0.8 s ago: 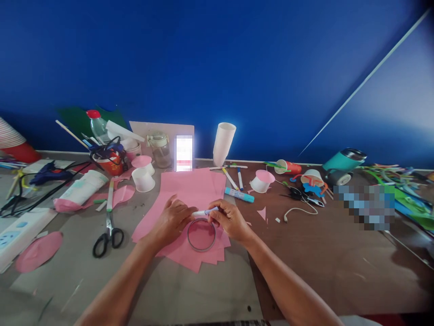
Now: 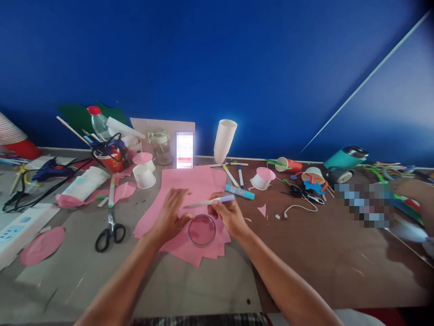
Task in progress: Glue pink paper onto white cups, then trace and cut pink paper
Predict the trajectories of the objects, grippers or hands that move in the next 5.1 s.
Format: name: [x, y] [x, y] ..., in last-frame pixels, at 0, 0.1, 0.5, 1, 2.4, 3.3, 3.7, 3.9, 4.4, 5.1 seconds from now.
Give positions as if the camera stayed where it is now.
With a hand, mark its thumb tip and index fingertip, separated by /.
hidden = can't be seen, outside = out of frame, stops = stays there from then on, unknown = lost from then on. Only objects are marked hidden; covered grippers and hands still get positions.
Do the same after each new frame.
white marker pen: [203, 204] [223, 188] [226, 184] [227, 189] [216, 226] [215, 224] [203, 222] stops
lavender marker cap: [229, 198] [247, 194] [249, 191] [248, 192] [220, 255] [219, 251] [208, 246] [208, 247] [208, 246] [204, 244]
left hand: [194, 211]/[193, 197] [189, 206]/[188, 197] [204, 251]/[209, 216] [203, 250]/[209, 217] [201, 250]/[213, 204] [181, 220]/[186, 210] [182, 219]/[186, 210] [182, 219]/[186, 210] [181, 220]/[187, 211] [196, 237]/[199, 221]
right hand: [214, 200]/[212, 200] [228, 190]/[229, 191] [238, 184]/[235, 183] [229, 188]/[228, 187] [213, 246]/[205, 233] [206, 247]/[204, 228] [196, 246]/[193, 227] [196, 247]/[193, 227] [195, 247]/[193, 226] [194, 249]/[194, 218]

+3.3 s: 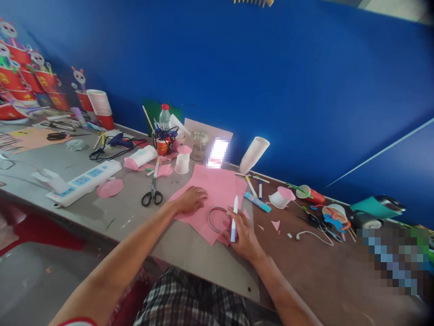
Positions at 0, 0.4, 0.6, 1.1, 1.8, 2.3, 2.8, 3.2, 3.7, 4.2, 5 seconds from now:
white marker pen: [235, 215] [224, 211] [224, 211] [224, 210] [226, 211] [257, 207] [266, 217] [256, 211] [247, 208] [247, 211] [237, 251]
lavender marker cap: [233, 236] [223, 231] [223, 232] [223, 231] [221, 228] [260, 215] [294, 229] [277, 213] [264, 208] [263, 212] [253, 271]
left hand: [202, 205]/[208, 200] [203, 205]/[208, 200] [204, 205]/[208, 200] [203, 205]/[209, 200] [214, 222]/[218, 211] [213, 225]/[228, 214] [213, 224]/[227, 217] [212, 225]/[222, 215] stops
right hand: [222, 230]/[224, 214] [213, 228]/[214, 212] [213, 228]/[214, 212] [212, 228]/[214, 212] [211, 230]/[217, 205] [249, 208]/[247, 195] [276, 215]/[262, 215] [260, 204]/[254, 214] [249, 203]/[244, 207] [247, 206]/[243, 211] [236, 252]/[230, 247]

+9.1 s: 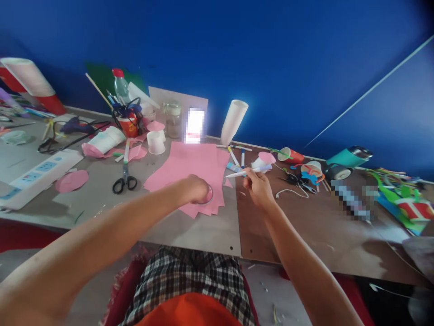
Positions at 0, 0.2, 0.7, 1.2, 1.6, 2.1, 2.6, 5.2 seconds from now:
white marker pen: [241, 173] [245, 171] [242, 177] [228, 178] [226, 179] [227, 183] [224, 179] [241, 156]
lavender marker cap: [265, 168] [262, 175] [249, 184] [227, 194] [224, 194] [229, 190] [223, 194] [231, 173]
metal ring: [203, 192] [207, 192] [196, 155] [155, 154] [151, 151] stops
pink paper sheet: [187, 170] [187, 170] [187, 170] [187, 170] [187, 170] [196, 168] [194, 174] hidden
left hand: [196, 201]/[201, 198] [192, 198]/[197, 197] [180, 168]/[179, 171] [151, 166]/[158, 165] [175, 170]/[177, 170] [185, 164]/[184, 165] [173, 166]/[175, 163] unknown
right hand: [244, 168]/[241, 174] [247, 171]/[245, 169] [237, 177]/[235, 174] [225, 188]/[221, 176] [221, 189]/[219, 179] [220, 186]/[221, 177] [219, 188]/[217, 178] [233, 169]/[232, 151]

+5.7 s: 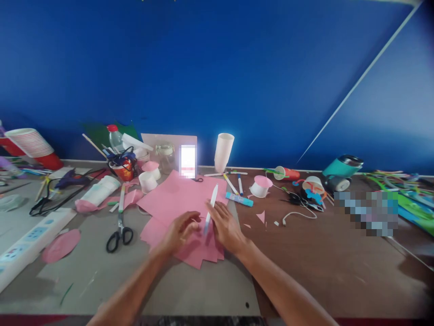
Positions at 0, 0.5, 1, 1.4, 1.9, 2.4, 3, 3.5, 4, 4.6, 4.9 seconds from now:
white marker pen: [212, 206] [208, 206] [221, 198] [225, 205] [220, 212] [214, 215] [224, 212] [231, 197] stops
lavender marker cap: [206, 228] [201, 225] [207, 256] [202, 228] [201, 227] [198, 226] [214, 198] [233, 190] stops
black-handled scissors: [120, 224] [120, 224] [120, 224] [120, 224] [120, 224] [120, 224] [120, 224] [120, 224] [120, 224] [119, 220] [113, 231]
left hand: [198, 224]/[199, 216] [205, 230]/[201, 232] [209, 258]/[205, 260] [204, 230]/[205, 231] [203, 229]/[206, 231] [200, 228]/[201, 233] [180, 210]/[183, 208] [175, 214]/[172, 204] [158, 205]/[155, 197] [123, 226]/[115, 224] [117, 232]/[115, 232]
right hand: [215, 219]/[202, 201] [212, 219]/[197, 206] [220, 209]/[210, 200] [232, 198]/[223, 206] [223, 205]/[217, 215] [214, 209]/[210, 219] [218, 212]/[212, 206] [234, 207]/[225, 199] [208, 218]/[204, 207] [206, 218]/[204, 210] [209, 216]/[206, 208]

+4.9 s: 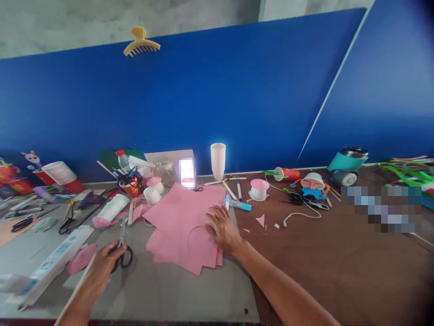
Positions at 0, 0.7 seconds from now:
black-handled scissors: [122, 243] [199, 211]
left hand: [126, 243]/[126, 244] [206, 213]/[202, 217]

